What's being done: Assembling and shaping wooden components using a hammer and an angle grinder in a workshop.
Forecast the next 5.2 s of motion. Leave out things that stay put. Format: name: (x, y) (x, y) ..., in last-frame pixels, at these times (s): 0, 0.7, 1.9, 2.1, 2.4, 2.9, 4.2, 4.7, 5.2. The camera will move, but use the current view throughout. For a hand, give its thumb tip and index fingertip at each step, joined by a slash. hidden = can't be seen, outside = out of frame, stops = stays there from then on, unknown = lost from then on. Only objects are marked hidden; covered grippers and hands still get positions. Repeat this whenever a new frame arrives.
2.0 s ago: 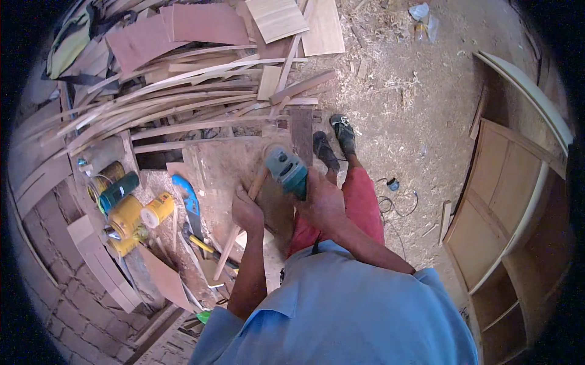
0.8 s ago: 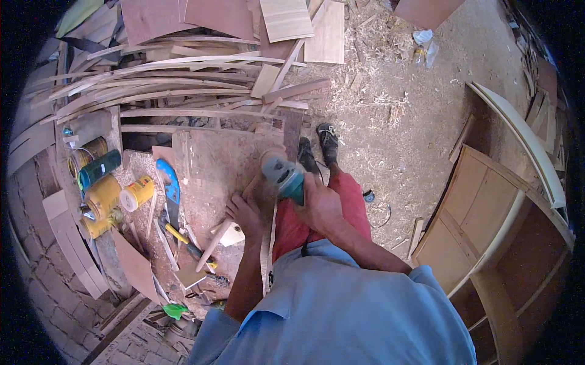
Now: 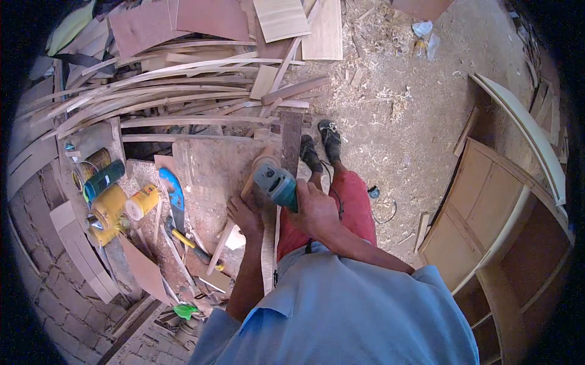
teal angle grinder: (277, 184) (275, 175) (205, 258) (212, 288) (233, 303) (235, 282) (227, 299) (232, 299) (232, 299)
long wooden rod with end block: (238, 208) (237, 210) (216, 261) (220, 251) (227, 224) (150, 309) (181, 315) (167, 311) (156, 314)
small pale wooden block with hole: (235, 239) (235, 239) (235, 239) (235, 239) (235, 239) (235, 239) (235, 239) (235, 239) (236, 253)
left hand: (251, 196)/(240, 197) (251, 200)/(245, 200) (237, 266)/(228, 247) (232, 287)/(227, 279) (240, 297)/(244, 298) (243, 276)/(248, 283) (243, 287)/(232, 295) (178, 326)/(155, 316) (150, 358)/(161, 349)
right hand: (292, 207)/(301, 187) (288, 198)/(298, 176) (218, 251)/(218, 240) (221, 257)/(217, 248) (231, 226)/(222, 222) (158, 314)/(148, 302) (180, 306)/(187, 305) (173, 304)/(168, 299) (190, 291)/(181, 284)

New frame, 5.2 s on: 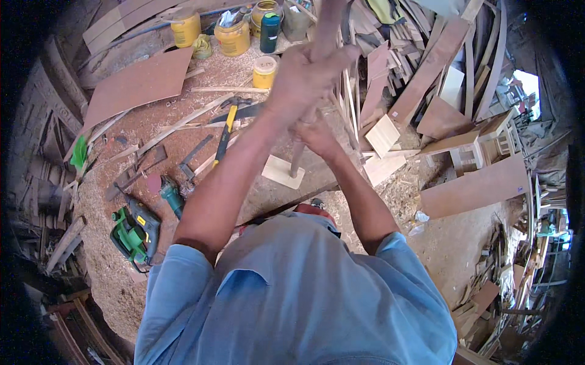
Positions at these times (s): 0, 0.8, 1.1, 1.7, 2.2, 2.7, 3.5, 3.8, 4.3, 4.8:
long wooden rod with end block: (312, 82) (316, 63) (309, 63) (285, 50) (318, 57) (315, 56) (309, 54) (309, 59) (311, 71) (317, 69)
small pale wooden block with hole: (282, 172) (305, 140) (310, 141) (294, 142) hidden hidden (300, 140) stops
claw hammer with yellow and black handle: (227, 130) (227, 130) hidden hidden hidden (209, 139) (247, 164) (270, 196) (410, 118) hidden
left hand: (350, 59)/(335, 76) (365, 16)/(356, 19) (357, 28)/(349, 44) (306, 28)/(301, 41) (349, 37)/(343, 21) (327, 29)/(332, 28) (319, 27)/(318, 41) (313, 26)/(312, 41) (317, 29)/(313, 37) (328, 31)/(328, 48)
right hand: (289, 125)/(286, 115) (291, 97)/(292, 96) (286, 100)/(289, 98) (299, 143)/(308, 133) (238, 157)/(238, 153) (214, 145)/(206, 141) (243, 180)/(238, 175) (305, 222)/(291, 212) (411, 145)/(406, 129) unknown

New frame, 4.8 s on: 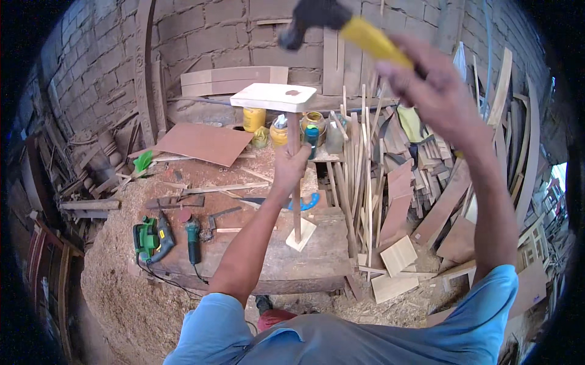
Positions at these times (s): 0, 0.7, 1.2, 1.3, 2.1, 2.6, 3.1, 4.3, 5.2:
long wooden rod with end block: (295, 173) (301, 172) (301, 174) (301, 174) (225, 210) (241, 195) (293, 185) (292, 164) (292, 163)
small pale wooden block with hole: (301, 235) (301, 235) (301, 235) (301, 235) (308, 215) (338, 209) (371, 177) (286, 116) (300, 112)
claw hammer with yellow and black handle: (379, 46) (445, 119) (442, 122) (451, 156) (324, 247) (319, 253) (319, 253) (319, 253) (373, 179)
left hand: (306, 148)/(304, 160) (313, 154)/(311, 165) (316, 154)/(313, 165) (317, 154)/(313, 164) (193, 189)/(192, 197) (196, 167)/(193, 179) (256, 181)/(257, 182) (304, 130)/(296, 93) (305, 129)/(280, 91)
right hand: (388, 74)/(385, 41) (388, 100)/(383, 90) (394, 131)/(385, 118) (394, 131)/(385, 119) (321, 258)/(325, 249) (342, 206)/(337, 198) (324, 188)/(380, 134) (324, 160)/(329, 142) (372, 183)/(373, 166)

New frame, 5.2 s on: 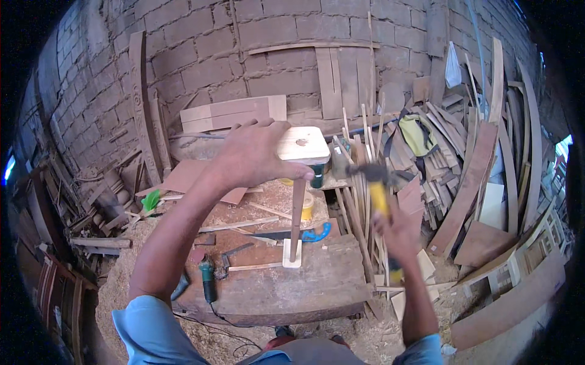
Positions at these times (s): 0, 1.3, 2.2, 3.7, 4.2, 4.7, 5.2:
long wooden rod with end block: (298, 212) (296, 206) (304, 204) (280, 188) (330, 243) (331, 251) (319, 242)
small pale wooden block with hole: (302, 146) (299, 142) (304, 146) hidden (465, 215) (441, 262) (473, 204)
claw hammer with yellow and black handle: (383, 212) (352, 105) (352, 121) hidden (328, 287) stops
left hand: (308, 176)/(278, 135) (304, 174)/(277, 135) (310, 174)/(293, 127) (265, 146)/(274, 131) (255, 237)/(260, 246) (245, 223)/(250, 224) (249, 220)/(254, 233)
right hand: (383, 216)/(382, 198) (364, 116)/(344, 100) (372, 140)/(364, 131) (283, 181)/(287, 175) (371, 220)/(361, 222) (382, 244)/(372, 248) (366, 224)/(353, 222)

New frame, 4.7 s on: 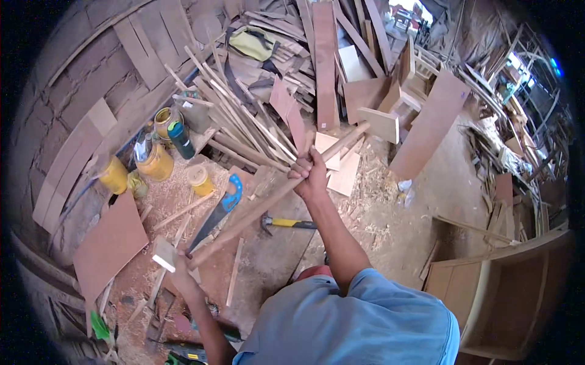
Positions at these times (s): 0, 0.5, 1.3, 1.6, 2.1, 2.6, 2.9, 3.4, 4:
long wooden rod with end block: (280, 193) (276, 194) (259, 216) (258, 248) (266, 245) (269, 238) (270, 227) (265, 231) (270, 243)
small pale wooden block with hole: (379, 125) (404, 65) (351, 141) (329, 172) (321, 186) (315, 182) (315, 165) (311, 163) (316, 180)
left hand: (181, 253)/(184, 249) (182, 246)/(196, 251) (182, 249)/(191, 256) (181, 284)/(187, 285) (252, 266)/(237, 253) (265, 252)/(257, 244) (256, 262)/(251, 264) (255, 256)/(248, 252) (264, 257)/(257, 253)
right hand: (314, 148)/(311, 158) (314, 136)/(301, 144) (296, 175)/(293, 178) (320, 185)/(317, 184) (319, 208)/(321, 209) (316, 187)/(316, 177) (316, 177)/(306, 157) (308, 167)/(303, 159) (304, 169)/(307, 179)

